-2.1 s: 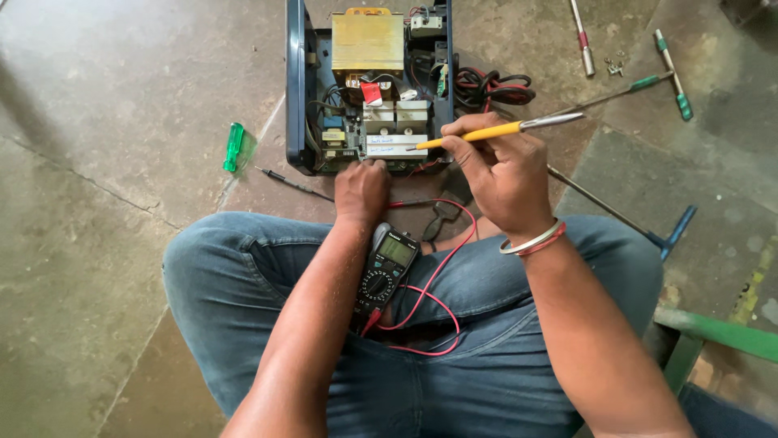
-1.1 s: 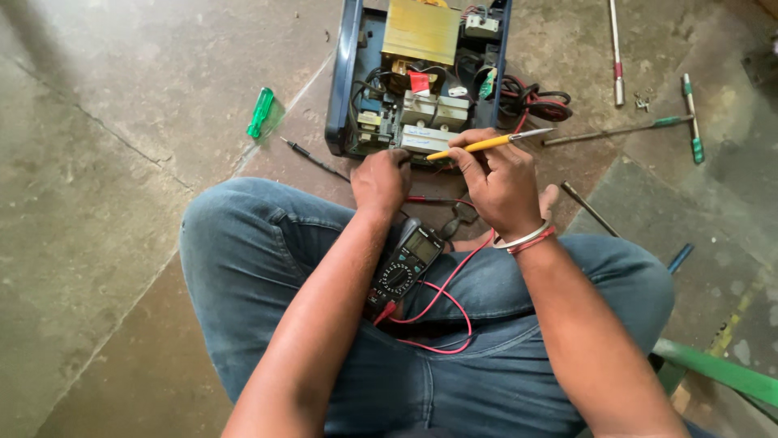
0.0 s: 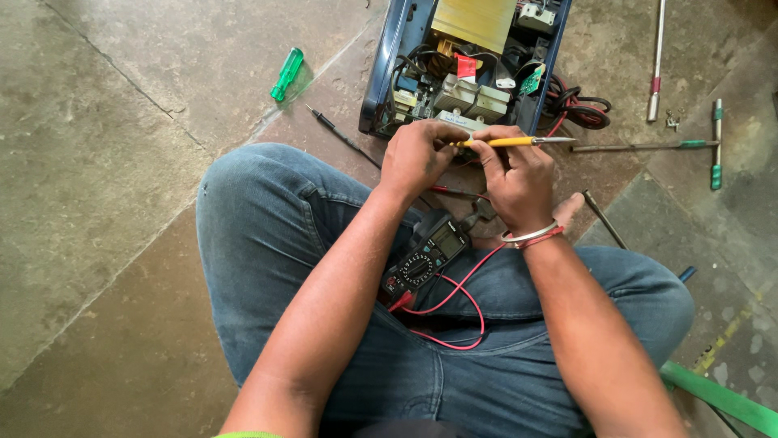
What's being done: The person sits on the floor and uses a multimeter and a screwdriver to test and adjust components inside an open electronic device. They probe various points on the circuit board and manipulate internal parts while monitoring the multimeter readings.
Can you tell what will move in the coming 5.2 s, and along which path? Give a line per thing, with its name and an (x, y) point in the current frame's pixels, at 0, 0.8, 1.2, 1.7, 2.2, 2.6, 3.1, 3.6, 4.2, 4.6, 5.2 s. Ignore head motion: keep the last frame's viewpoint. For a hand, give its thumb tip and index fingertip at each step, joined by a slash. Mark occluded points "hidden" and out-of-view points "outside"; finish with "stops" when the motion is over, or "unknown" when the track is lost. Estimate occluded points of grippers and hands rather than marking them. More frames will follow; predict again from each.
yellow-handled screwdriver: (511, 142) (491, 131) (507, 145) (510, 140) (498, 128) (505, 134) (527, 135) (634, 147) (686, 118) (657, 121) (623, 131)
left hand: (457, 147)/(465, 131) (461, 151)/(465, 140) (466, 151)/(465, 140) (467, 150)/(479, 131) (468, 147)/(475, 129) (365, 47)/(370, 60) (342, 89)/(323, 91) (419, 189)/(426, 184) (425, 194)/(419, 195) (437, 183)/(427, 190) (457, 174)/(459, 163)
right hand: (475, 142)/(481, 134) (468, 142)/(475, 129) (475, 139)/(485, 131) (483, 141)/(487, 126) (482, 137)/(483, 122) (488, 138)/(489, 127) (509, 129)/(510, 127) (610, 137)/(607, 132) (662, 106)/(656, 102) (635, 109)/(624, 110) (603, 125)/(607, 116)

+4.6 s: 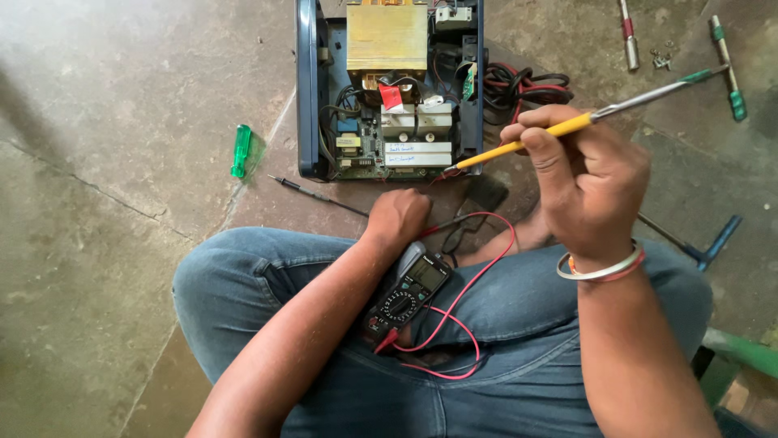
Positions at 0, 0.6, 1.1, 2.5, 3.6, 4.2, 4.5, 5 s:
yellow-handled screwdriver: (562, 129) (533, 146) (556, 145) (588, 131) (576, 134) stops
left hand: (420, 209)/(414, 217) (426, 201)/(426, 189) (431, 188)/(431, 159) (429, 185)/(437, 163) (433, 192)/(441, 164) stops
right hand: (530, 124)/(527, 124) (506, 147)/(512, 134) (526, 147)/(524, 132) (560, 134)/(550, 119) (546, 140)/(540, 126) (540, 143)/(535, 132) stops

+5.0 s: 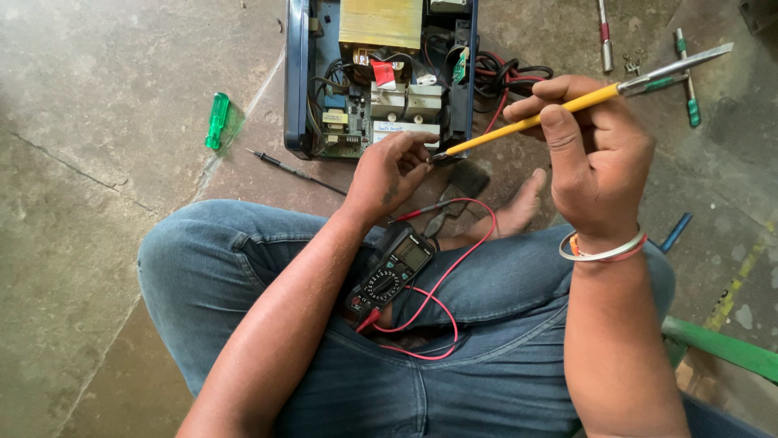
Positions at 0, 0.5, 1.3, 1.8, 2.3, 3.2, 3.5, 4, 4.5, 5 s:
yellow-handled screwdriver: (581, 102) (582, 101) (614, 88) (612, 89) (608, 83) (600, 81) (603, 79) (591, 79) (581, 80) (571, 84)
left hand: (425, 167)/(434, 136) (425, 165)/(434, 137) (396, 173)/(405, 127) (396, 181)/(407, 155) (397, 175)/(397, 154) (409, 174)/(418, 144) (391, 166)/(394, 135) (395, 166)/(399, 142) (394, 161)/(394, 146) (386, 144)/(390, 122)
right hand: (550, 107)/(543, 97) (549, 106)/(543, 94) (703, 64)/(676, 66) (695, 60)/(669, 65) (686, 48)/(661, 59) (671, 39)/(649, 48) (679, 36)/(654, 49) (666, 37)/(644, 47) (655, 42)/(635, 48) (647, 50)/(627, 60)

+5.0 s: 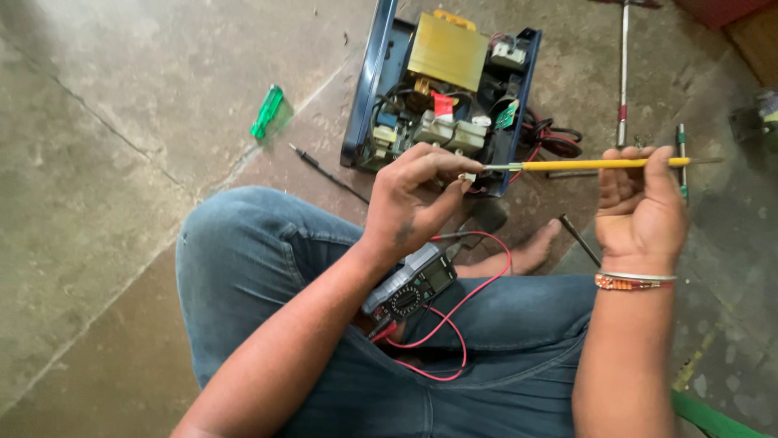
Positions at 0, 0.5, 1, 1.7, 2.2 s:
yellow-handled screwdriver: (601, 164) (604, 166) (620, 172) (541, 189) (523, 189)
left hand: (461, 183)/(474, 165) (438, 169)/(449, 144) (435, 182)/(438, 163) (447, 166)/(455, 162) (441, 162)/(445, 158)
right hand: (670, 152)/(651, 156) (671, 166)/(653, 165) (690, 162)/(670, 160) (539, 200)/(537, 187) (528, 201)/(520, 187)

